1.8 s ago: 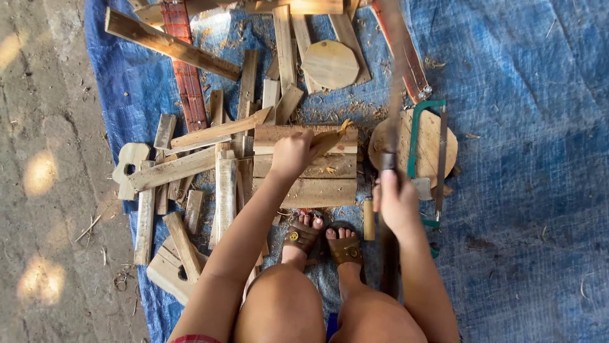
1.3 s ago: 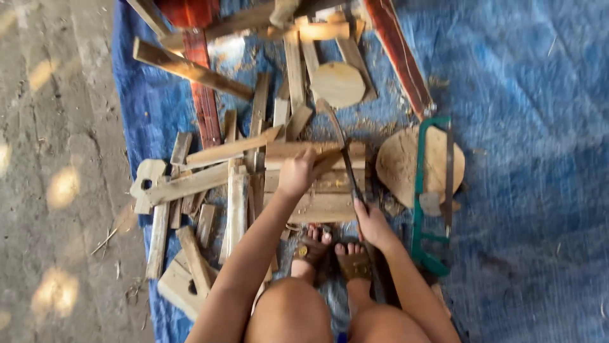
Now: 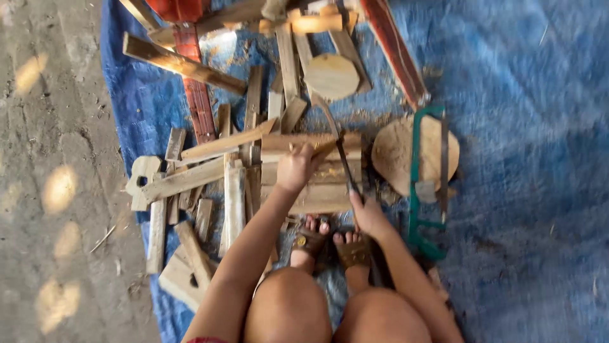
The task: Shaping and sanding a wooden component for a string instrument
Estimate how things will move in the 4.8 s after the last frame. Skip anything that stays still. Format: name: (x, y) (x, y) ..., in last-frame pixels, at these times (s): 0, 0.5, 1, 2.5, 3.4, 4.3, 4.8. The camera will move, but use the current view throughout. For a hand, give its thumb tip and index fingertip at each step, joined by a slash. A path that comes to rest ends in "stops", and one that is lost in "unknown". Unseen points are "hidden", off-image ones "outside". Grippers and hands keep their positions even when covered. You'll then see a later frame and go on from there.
left hand: (323, 158)/(312, 156) (319, 158)/(309, 155) (319, 157)/(308, 154) (316, 153)/(301, 152) stops

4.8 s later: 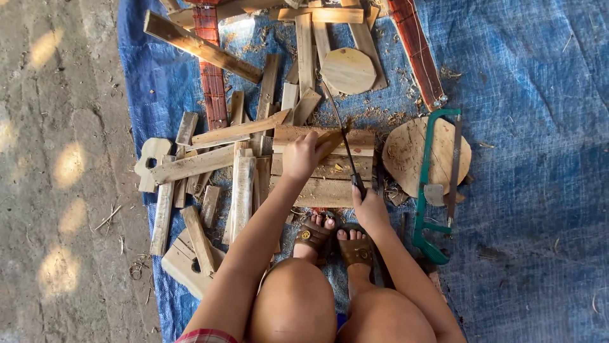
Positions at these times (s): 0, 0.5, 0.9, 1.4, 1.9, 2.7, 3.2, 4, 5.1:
long-handled hooked knife: (354, 172) (357, 169) (358, 169) (371, 175) (390, 171) (384, 181) (391, 171) (383, 174) (380, 150)
yellow-brown wooden disc: (324, 145) (334, 135) (337, 130) (329, 146) (331, 148) (334, 156) (329, 159) (333, 182) (339, 191)
frayed yellow wood splinter: hidden hidden hidden hidden hidden hidden (356, 144) (360, 162) (373, 171)
left hand: (330, 145)/(315, 145) (335, 140)/(323, 144) (339, 140)/(330, 145) (334, 146)/(320, 144) (334, 150)/(319, 142) (334, 159)/(318, 151) (327, 156)/(311, 151) (323, 170)/(307, 168) (334, 180)/(317, 174)
right hand: (355, 187)/(361, 200) (350, 180)/(362, 192) (352, 178)/(360, 190) (353, 188)/(361, 197) (381, 193)/(379, 199) (385, 210)/(382, 215) (383, 196)/(385, 203) (377, 203)/(391, 200) (368, 177)/(371, 177)

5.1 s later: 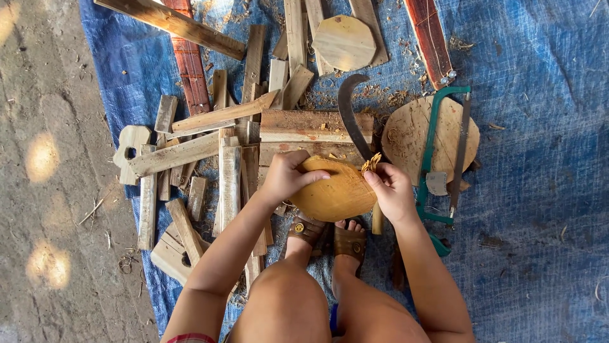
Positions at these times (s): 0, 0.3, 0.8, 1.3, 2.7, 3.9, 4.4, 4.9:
long-handled hooked knife: (369, 158) (369, 158) (369, 158) (385, 177) (380, 188) (384, 204) (382, 204) (376, 207)
yellow-brown wooden disc: (332, 189) (342, 190) (328, 171) (327, 158) (329, 149) stops
frayed yellow wood splinter: (371, 164) (381, 158) (409, 150) (382, 122) (382, 122) hidden hidden hidden
left hand: (327, 177)/(308, 170) (332, 188)/(309, 180) (316, 167)/(296, 164) (321, 159)/(301, 156) (328, 153)/(318, 146) (333, 159)/(323, 157) (335, 162)/(322, 166) (332, 160)/(321, 158)
right hand: (365, 173)/(368, 172) (386, 156)/(379, 164) (418, 154)/(416, 151) (382, 176)/(387, 182) (366, 196)/(360, 216) (367, 196)/(359, 223) (366, 198)/(356, 227) (362, 194)/(358, 218)

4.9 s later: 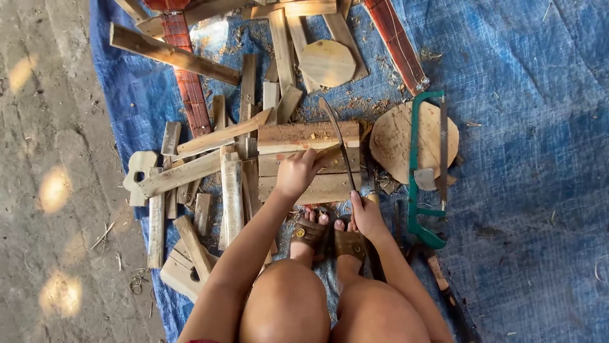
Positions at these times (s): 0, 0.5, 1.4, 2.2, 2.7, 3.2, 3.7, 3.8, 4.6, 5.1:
long-handled hooked knife: (352, 184) (367, 180) (359, 177) (349, 177) (354, 176) (346, 176) (357, 191) (358, 192) (351, 184) (393, 167)
left hand: (322, 163)/(312, 162) (332, 157)/(317, 158) (331, 153)/(322, 151) (326, 148)/(312, 146) (322, 149)/(309, 146) (318, 149)/(302, 146) (320, 155)/(311, 147) (320, 156)/(312, 149) (322, 162)/(311, 158) (320, 162)/(310, 159)
right hand: (352, 192)/(351, 216) (368, 187)/(365, 209) (358, 187)/(356, 224) (350, 183)/(347, 213) (356, 184)/(353, 209) (345, 185)/(344, 217) (362, 191)/(353, 218) (363, 192)/(354, 217) (354, 190)/(350, 215) (396, 169)/(377, 192)

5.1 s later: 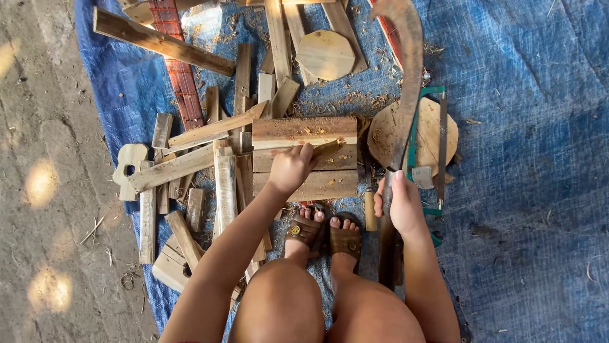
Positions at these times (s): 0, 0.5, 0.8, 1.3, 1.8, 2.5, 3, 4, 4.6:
long-handled hooked knife: (394, 167) (351, 185) (381, 168) (355, 183) (365, 169) (364, 174) (351, 178) (372, 166) (350, 179)
right hand: (397, 169)/(377, 192) (353, 188)/(348, 215) (384, 173)/(369, 198) (357, 187)/(354, 214) (361, 181)/(357, 213) (353, 185)/(346, 209) (350, 186)/(351, 210) (374, 178)/(364, 198) (350, 185)/(347, 209)

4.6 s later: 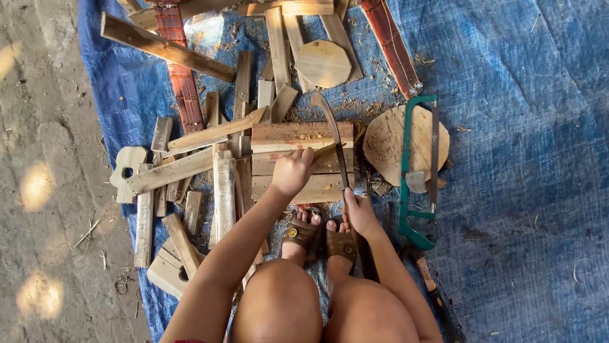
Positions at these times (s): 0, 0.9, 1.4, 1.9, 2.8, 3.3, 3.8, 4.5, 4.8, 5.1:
long-handled hooked knife: (345, 183) (347, 184) (394, 165) (344, 188) (358, 184) stops
right hand: (346, 189)/(342, 212) (345, 191)/(345, 220) (387, 180)/(373, 201) (346, 195)/(344, 217) (359, 190)/(353, 208) (352, 192)/(353, 210) (354, 193)/(356, 206) (353, 195)/(354, 221) (355, 196)/(356, 216) (356, 192)/(357, 212)

